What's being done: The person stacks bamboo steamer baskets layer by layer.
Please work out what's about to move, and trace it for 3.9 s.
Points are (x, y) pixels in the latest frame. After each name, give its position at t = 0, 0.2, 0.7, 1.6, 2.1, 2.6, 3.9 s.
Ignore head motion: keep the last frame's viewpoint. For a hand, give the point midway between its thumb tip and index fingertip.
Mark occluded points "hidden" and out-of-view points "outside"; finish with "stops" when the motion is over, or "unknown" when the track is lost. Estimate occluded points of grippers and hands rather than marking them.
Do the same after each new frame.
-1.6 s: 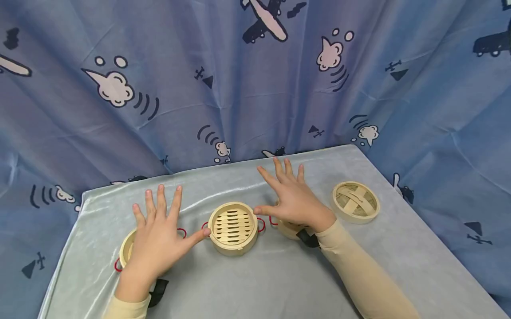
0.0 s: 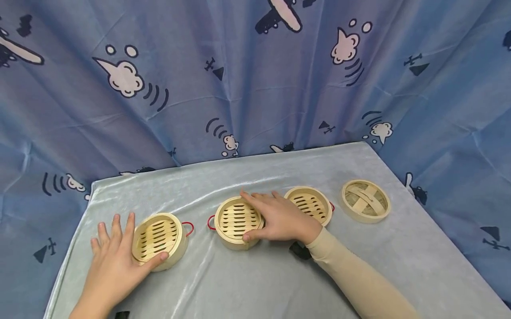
bamboo steamer basket with red handles: (239, 222) (239, 222) (238, 222) (237, 221) (234, 220) (229, 217) (180, 218)
left hand: (159, 233) (159, 239) (153, 246) stops
right hand: (251, 213) (251, 216) (255, 224) (263, 231) (261, 230) (256, 228) (210, 225)

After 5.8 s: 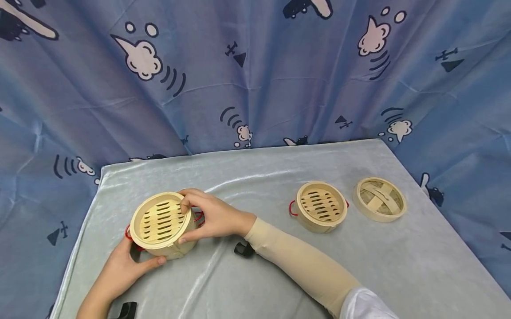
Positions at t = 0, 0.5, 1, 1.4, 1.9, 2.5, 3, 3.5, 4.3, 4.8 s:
right hand: (193, 228) (191, 227) (190, 216) (201, 211) (230, 207) (270, 200) (299, 197) (322, 193) (339, 198) (341, 199)

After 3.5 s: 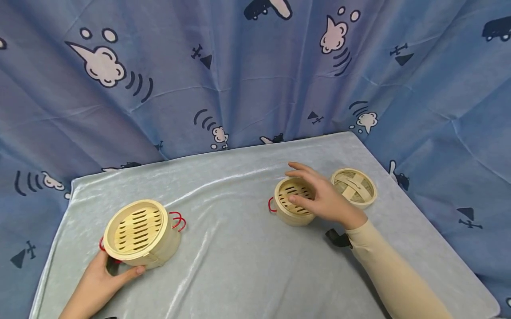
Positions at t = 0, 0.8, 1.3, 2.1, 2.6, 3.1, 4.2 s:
bamboo steamer basket with red handles: (296, 200) (296, 200) (296, 200) (298, 201) (297, 201) (295, 202) (275, 183)
right hand: (295, 187) (313, 190) (315, 192) (316, 199) (314, 200) (313, 200) (292, 183)

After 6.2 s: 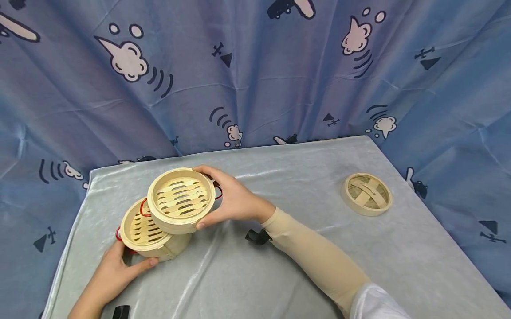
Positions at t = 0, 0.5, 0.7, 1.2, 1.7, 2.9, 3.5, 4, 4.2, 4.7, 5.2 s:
bamboo steamer basket with red handles: (181, 199) (162, 209) (158, 210) (151, 214) (146, 214) stops
right hand: (202, 198) (183, 206) (180, 208) (172, 209) (168, 208) (164, 208) (166, 207) (190, 190) (201, 187) (227, 175) (252, 168)

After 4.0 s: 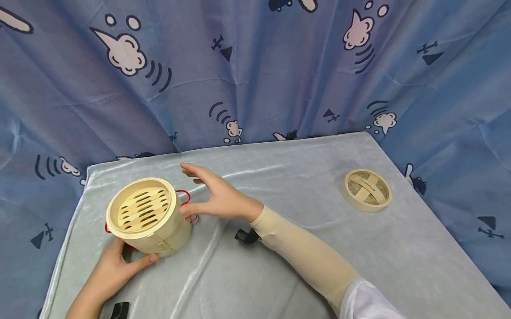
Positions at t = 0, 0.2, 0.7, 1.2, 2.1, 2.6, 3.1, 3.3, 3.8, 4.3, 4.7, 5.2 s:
right hand: (189, 187) (201, 184) (227, 172) (252, 165) (301, 161) (310, 164) (325, 168) (334, 167) (353, 169) (365, 176) (373, 180) (379, 184)

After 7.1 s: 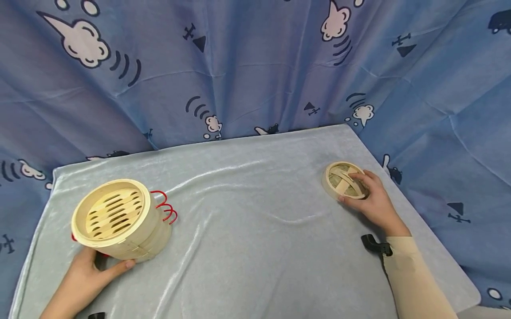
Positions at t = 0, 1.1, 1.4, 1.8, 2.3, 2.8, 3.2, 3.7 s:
woven bamboo steamer lid: (347, 182) (343, 171) (336, 166) (323, 160) (296, 155) (267, 152) (252, 152) (227, 156)
right hand: (353, 187) (351, 177) (344, 172) (332, 167) (305, 163) (277, 161) (264, 161) (239, 167)

